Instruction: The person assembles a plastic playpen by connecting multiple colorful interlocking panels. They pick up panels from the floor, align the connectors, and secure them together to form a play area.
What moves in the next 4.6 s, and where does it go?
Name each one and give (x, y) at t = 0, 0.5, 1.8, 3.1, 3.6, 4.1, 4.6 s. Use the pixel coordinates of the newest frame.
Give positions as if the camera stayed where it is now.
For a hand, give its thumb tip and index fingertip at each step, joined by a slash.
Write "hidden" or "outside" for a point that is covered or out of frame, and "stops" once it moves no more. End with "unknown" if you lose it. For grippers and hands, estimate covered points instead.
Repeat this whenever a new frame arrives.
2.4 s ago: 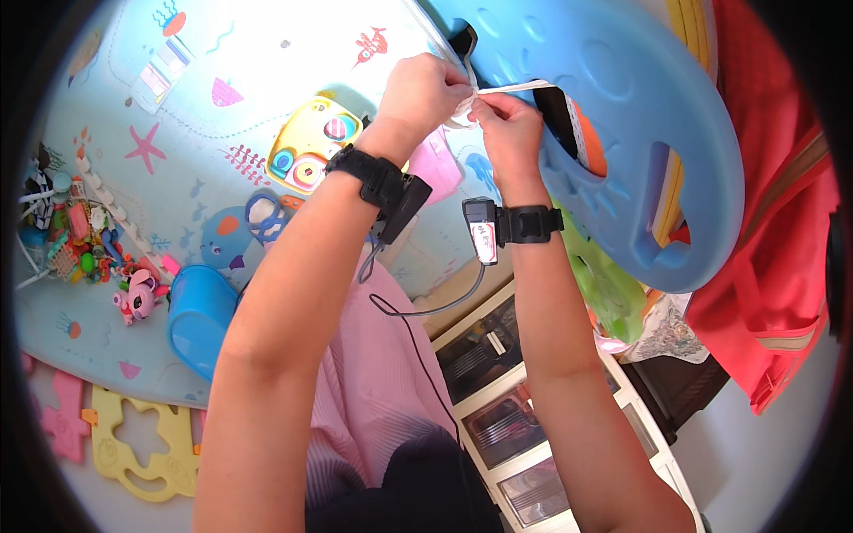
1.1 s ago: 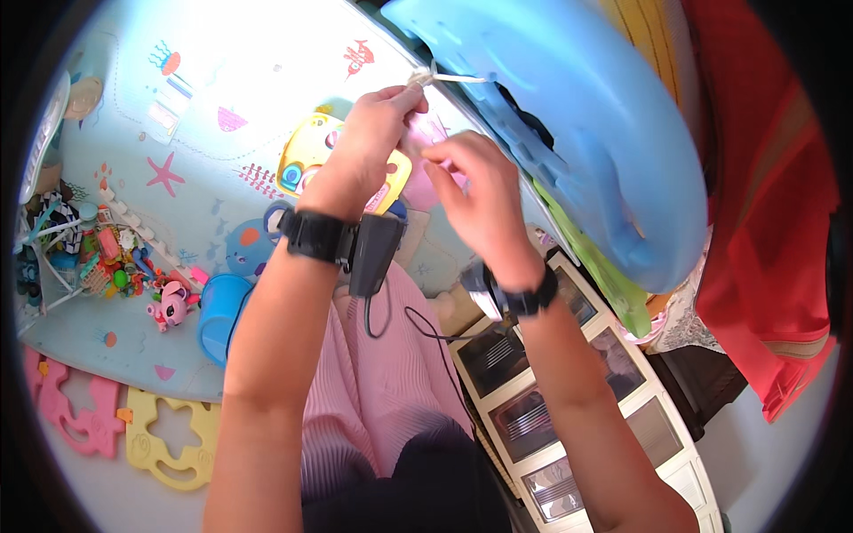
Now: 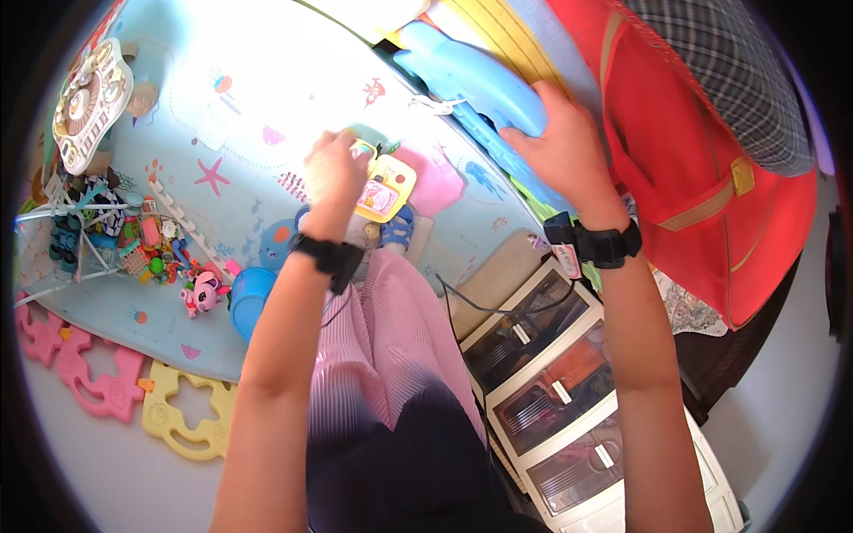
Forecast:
linked cream, blue and green playpen panels: (486, 93) (489, 100) (463, 82) (468, 137) (425, 87) (373, 68) (260, 79)
left hand: (372, 151)/(360, 141) (427, 143)/(419, 137) (424, 149)/(432, 92) (532, 186)/(550, 172) (320, 233)/(313, 183) outside (182, 97)/(191, 91)
right hand: (509, 128)/(528, 95) (513, 131)/(531, 104) (504, 128)/(518, 108) (546, 211)/(560, 184) (553, 217)/(558, 189) (532, 237)/(538, 207) (498, 288)/(499, 250)

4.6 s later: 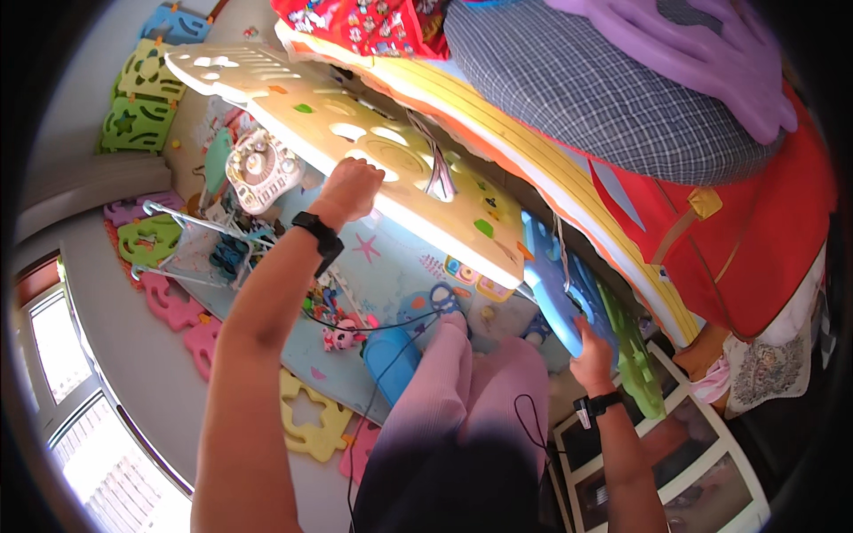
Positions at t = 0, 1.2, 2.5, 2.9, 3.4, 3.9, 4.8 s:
linked cream, blue and green playpen panels: (413, 187) (395, 281) (445, 357) (409, 356) (340, 339) (334, 315) (361, 327)
left hand: (365, 190)/(370, 187) (303, 317)/(312, 307) (312, 381)/(323, 370) (314, 400)/(323, 389) (348, 386)/(350, 381) (376, 367)/(376, 363) (356, 367)/(381, 343)
right hand: (579, 350)/(579, 317) (533, 449)/(547, 419) (545, 480)/(551, 452) (533, 484)/(538, 458) (526, 470)/(529, 447) (516, 458)/(525, 425) (456, 424)/(461, 399)

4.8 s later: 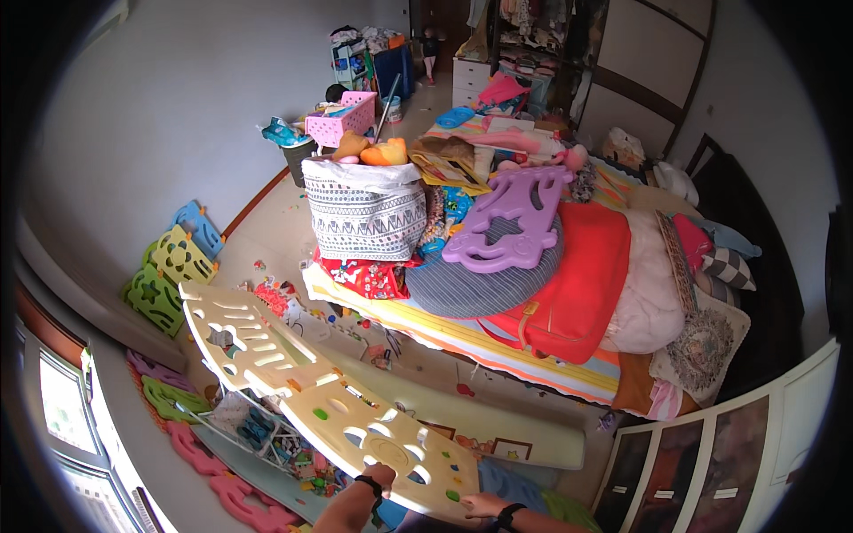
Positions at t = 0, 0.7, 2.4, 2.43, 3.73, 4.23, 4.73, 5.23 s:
linked cream, blue and green playpen panels: (380, 446) (386, 445) (343, 393) (345, 390) (345, 403) stops
metal mop pole with dark grip: (388, 107) (388, 107) (388, 107) (388, 107) (388, 107) (388, 107) (388, 107) (381, 124)
left hand: (375, 491)/(391, 476) (395, 493)/(392, 481) (342, 411)/(348, 398) (337, 410)/(342, 395) (277, 262)/(281, 249) (317, 185)/(320, 174) (357, 135)/(364, 126) (385, 134)/(392, 127)
right hand: (463, 516)/(460, 501) (436, 509)/(432, 496) (397, 427)/(395, 421) (397, 425)/(396, 419) (373, 281)/(416, 274) (395, 286)/(415, 279) (388, 282)/(409, 275) (386, 282)/(406, 273)

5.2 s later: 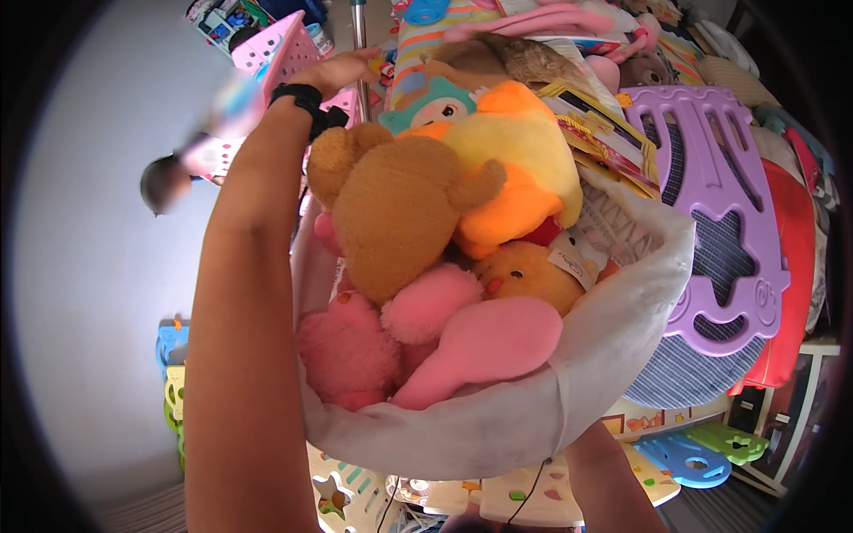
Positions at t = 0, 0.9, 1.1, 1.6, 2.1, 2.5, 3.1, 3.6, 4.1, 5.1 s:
metal mop pole with dark grip: (360, 56) (225, 494) outside outside outside outside (716, 524) (684, 528) (723, 513) (753, 484)
left hand: (382, 74)/(383, 52) (155, 501)/(187, 519) unknown
right hand: (521, 346)/(542, 315) (548, 315)/(566, 285) (550, 316)/(569, 285) (565, 506)/(566, 482) (606, 503)/(566, 515) (614, 491)/(607, 501) (707, 513)/(707, 516) (702, 503)/(694, 507) (727, 490)/(723, 494) (753, 463)/(749, 463)

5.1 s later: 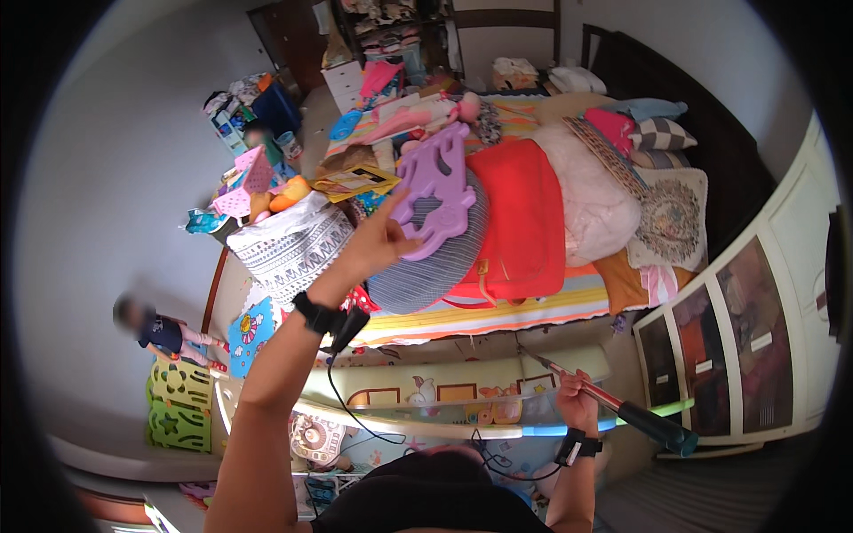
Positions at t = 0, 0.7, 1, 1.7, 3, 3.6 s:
metal mop pole with dark grip: (593, 392) (595, 381) (577, 372) (384, 381) (404, 293) (356, 181)
right hand: (581, 370)/(565, 366) (587, 365)/(569, 366) (562, 355)/(544, 357) (425, 359)/(423, 366) (348, 349)/(354, 334) (557, 455)/(555, 451)

